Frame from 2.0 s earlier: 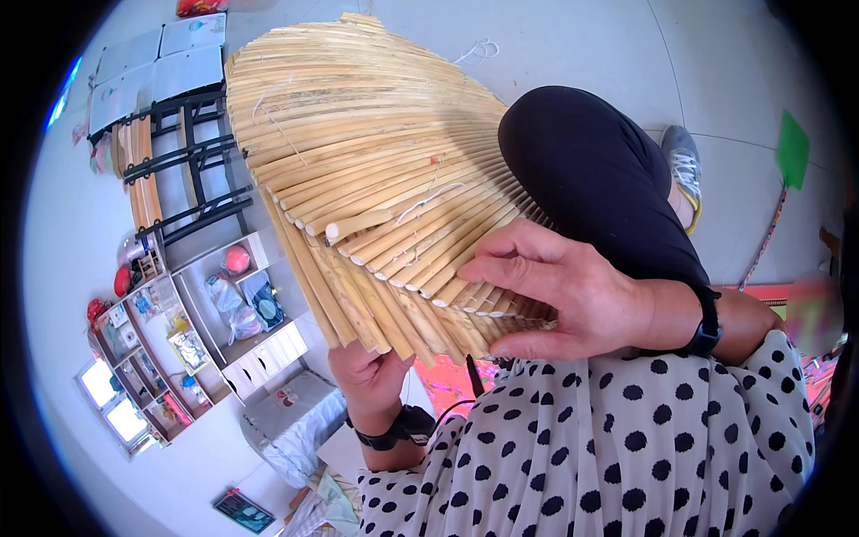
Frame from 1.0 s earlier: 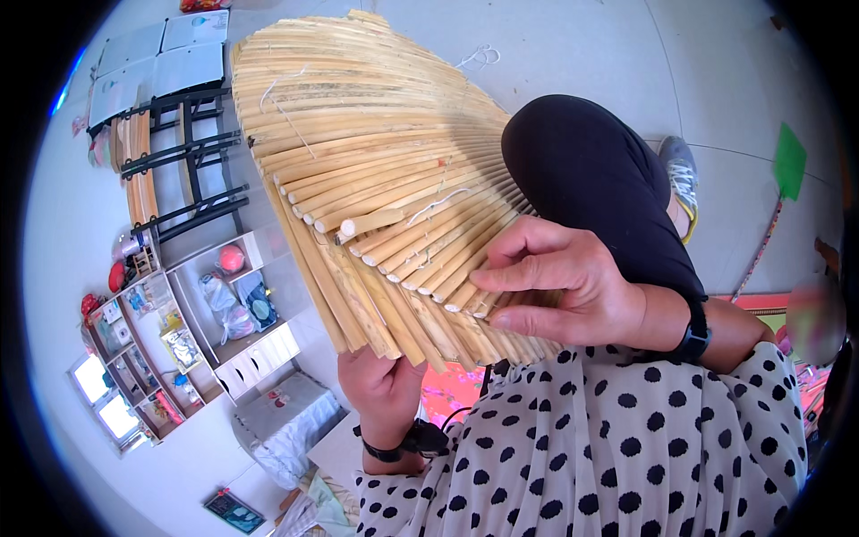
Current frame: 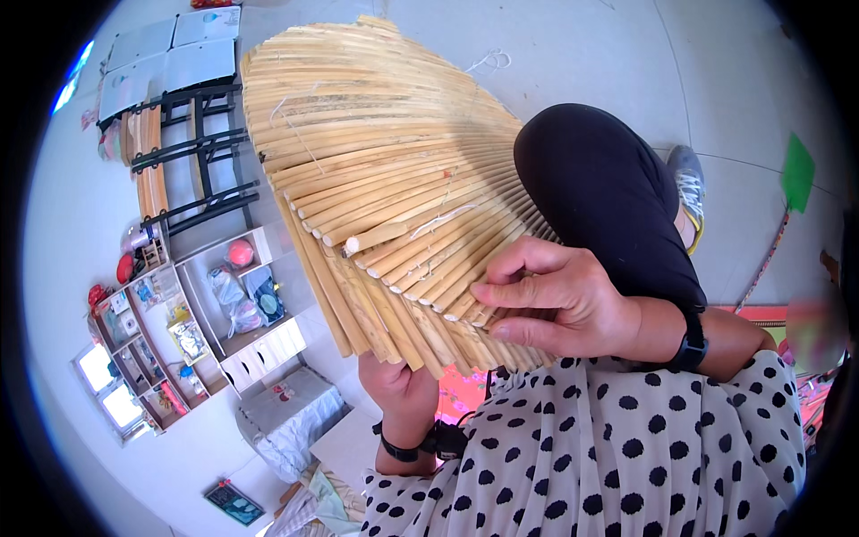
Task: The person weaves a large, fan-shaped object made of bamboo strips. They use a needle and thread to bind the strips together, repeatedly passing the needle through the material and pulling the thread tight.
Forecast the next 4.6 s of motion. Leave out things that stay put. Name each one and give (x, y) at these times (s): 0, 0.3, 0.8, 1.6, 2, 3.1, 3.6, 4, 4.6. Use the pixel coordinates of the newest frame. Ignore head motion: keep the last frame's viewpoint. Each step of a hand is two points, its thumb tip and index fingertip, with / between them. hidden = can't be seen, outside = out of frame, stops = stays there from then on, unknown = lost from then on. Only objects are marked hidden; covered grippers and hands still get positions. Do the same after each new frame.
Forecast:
round woven bamboo panel: (400, 192) (396, 194) (397, 192) (395, 189) (398, 191) (383, 238) (407, 220) (418, 172) (434, 50)
left hand: (431, 335)/(425, 319) (423, 347)/(416, 327) (410, 357)/(403, 332) (429, 328)/(414, 311) (432, 332)/(398, 287) (383, 286)/(388, 271) (434, 272)/(431, 252) (435, 175)/(414, 161) (542, 93)/(490, 62)
right hand: (496, 335)/(478, 296) (500, 326)/(472, 295) (499, 318)/(470, 290) (491, 350)/(469, 290) (492, 383)/(471, 290) (542, 318)/(492, 279) (587, 262)/(525, 232) (592, 217)/(566, 183) (445, 24)/(489, 32)

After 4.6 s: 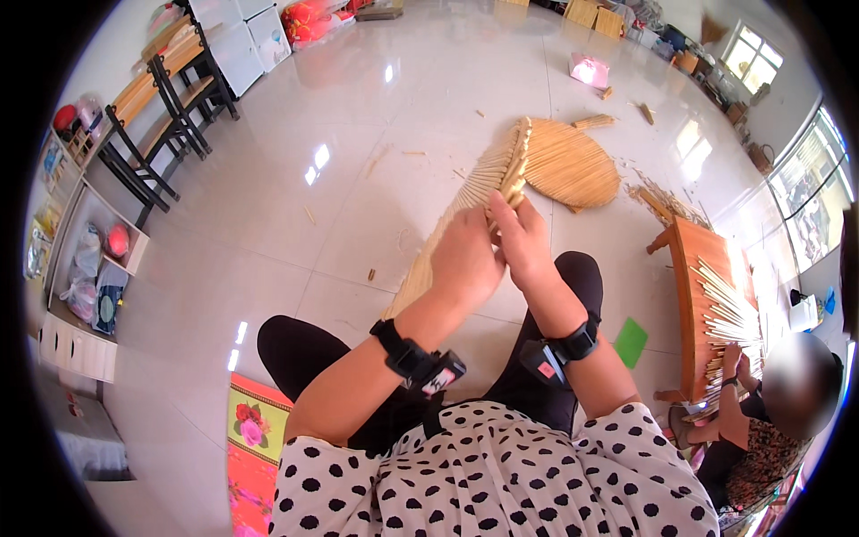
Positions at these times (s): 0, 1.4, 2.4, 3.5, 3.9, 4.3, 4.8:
round woven bamboo panel: (470, 204) (465, 238) (473, 226) (465, 231) (463, 231) (459, 230) (461, 240)
rusty metal pliers: hidden hidden (333, 369) (512, 301) (517, 303) (513, 307) (398, 351)
left hand: (499, 244)/(484, 223) (357, 294)/(357, 279) (329, 376)/(334, 377) (504, 328)/(494, 329) (509, 331)/(499, 328) (501, 336)/(493, 331) (379, 375)/(372, 373)
right hand: (490, 198)/(491, 211) (531, 256)/(550, 266) (528, 256)/(545, 261) (525, 260)/(540, 265) (521, 264)/(539, 267) (515, 267)/(534, 268) (524, 252)/(543, 252)

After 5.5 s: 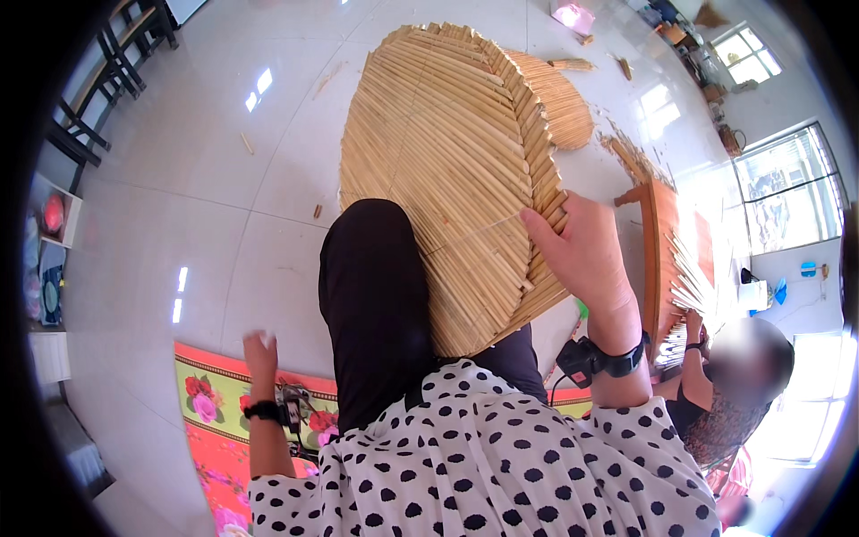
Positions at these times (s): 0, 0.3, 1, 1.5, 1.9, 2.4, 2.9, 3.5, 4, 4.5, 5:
round woven bamboo panel: (452, 181) (443, 175) stops
metal sewing needle: hidden hidden hidden (300, 182) (268, 184) (282, 199) (294, 209) (288, 247) (293, 267) (299, 294) (391, 327)
white thread: (470, 236) (496, 223) (493, 227) (367, 194) (344, 209) (342, 197) (359, 204) (364, 215) (343, 223) (361, 245) (428, 265)
left hand: (273, 343)/(262, 337) (468, 238)/(471, 211) (457, 237)/(472, 227) (181, 149)/(198, 137) (179, 193)/(201, 189) (194, 162)/(212, 143) (214, 171)/(229, 153) (202, 188)/(216, 173) (210, 201)/(227, 186) (195, 230)/(220, 209) (285, 278)/(292, 269)
right hand: (522, 214)/(550, 226) (523, 217)/(548, 223) (524, 219)/(541, 215) (526, 216)/(538, 214) (524, 202)/(543, 214) (520, 192)/(536, 191) (524, 207)/(546, 209) (520, 223)/(547, 221) (560, 190)/(577, 173) (314, 315)/(295, 264) (454, 365)/(433, 340)

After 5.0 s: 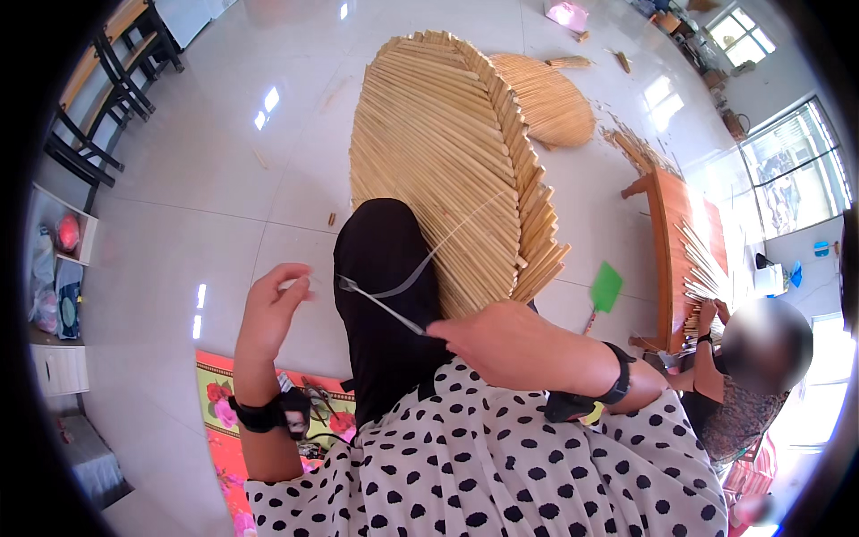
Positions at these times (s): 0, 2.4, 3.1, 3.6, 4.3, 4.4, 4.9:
round woven bamboo panel: (450, 172) (439, 198) (445, 186) (444, 187) (431, 169) (424, 164) (410, 158)
metal sewing needle: (396, 315) hidden hidden hidden (411, 192) stops
white thread: (429, 258) (356, 291) (376, 250) (407, 210) (442, 168) (439, 163) (423, 185)
left hand: (299, 275)/(305, 268) (546, 201)/(560, 195) (218, 382)/(213, 388) unknown
right hand: (457, 350)/(437, 327) (487, 210)/(499, 198) (492, 232)/(503, 205) (487, 232)/(499, 209) (514, 268)/(516, 225) (511, 255)/(512, 216) (490, 236)/(498, 216)

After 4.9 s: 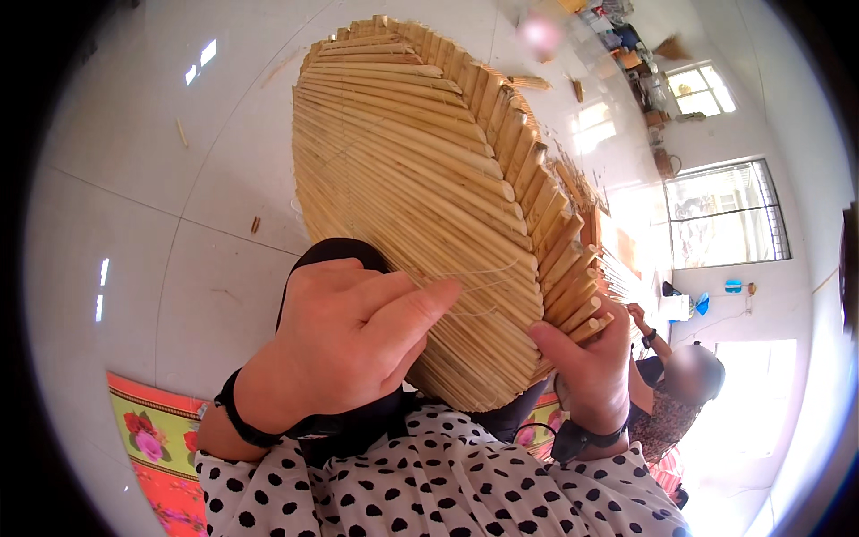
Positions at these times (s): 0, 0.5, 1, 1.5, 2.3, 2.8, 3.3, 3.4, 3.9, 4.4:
round woven bamboo panel: (436, 208) (435, 206) (434, 206) (435, 207) (429, 209) (429, 209) (429, 210) (429, 210) (429, 211) (413, 218)
metal sewing needle: (463, 285) (468, 280) (473, 279) (475, 281) (470, 289) (473, 288) (473, 289) (472, 289) (472, 290) (450, 311)
white thread: (486, 274) (487, 277) (490, 277) (490, 278) (484, 289) (483, 289) (483, 291) (483, 291) (483, 289) (468, 304)
left hand: (410, 306)/(451, 288) (409, 306)/(452, 282) (411, 306)/(454, 282) (411, 308)/(457, 281) (404, 326)/(449, 297) (407, 326)/(453, 296) (407, 326)/(453, 297) (407, 326)/(453, 297) (405, 321)/(450, 295) (396, 325)/(422, 318)
right hand: (531, 329)/(534, 303) (531, 329)/(532, 302) (529, 332)/(530, 302) (528, 331)/(529, 306) (522, 335)/(524, 313) (521, 334)/(523, 311) (521, 335)/(523, 309) (522, 336)/(523, 310) (521, 335)/(523, 309) (504, 359)/(504, 321)

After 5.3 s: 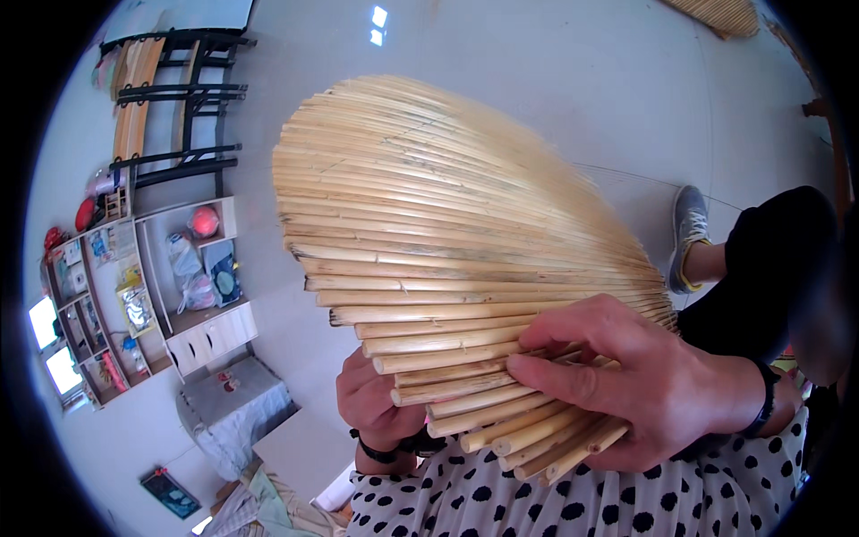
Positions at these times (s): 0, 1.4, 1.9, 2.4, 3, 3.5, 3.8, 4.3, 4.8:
round woven bamboo panel: (463, 248) (473, 244) (473, 241) (488, 237) (496, 230) (555, 186) (555, 170) (576, 139) (556, 151)
metal sewing needle: hidden hidden hidden hidden (552, 326) (591, 287) (617, 259) (668, 260) hidden
white thread: hidden hidden hidden hidden (558, 341) (596, 297) (620, 265) (673, 269) (612, 263)
left hand: (432, 369)/(429, 361) (459, 378)/(461, 365) (481, 368)/(462, 346) (494, 367)/(477, 343) (524, 342)/(524, 334) (570, 293)/(568, 281) (592, 281)/(582, 269) (644, 269)/(616, 261) (581, 295)/(534, 313)
right hand: (580, 443)/(517, 363) (567, 447)/(533, 331) (570, 447)/(532, 329) (579, 444)/(537, 329) (608, 377)/(604, 306) (652, 320)/(677, 263) (681, 319)/(700, 270) (705, 264)/(761, 266) (675, 265)/(730, 264)

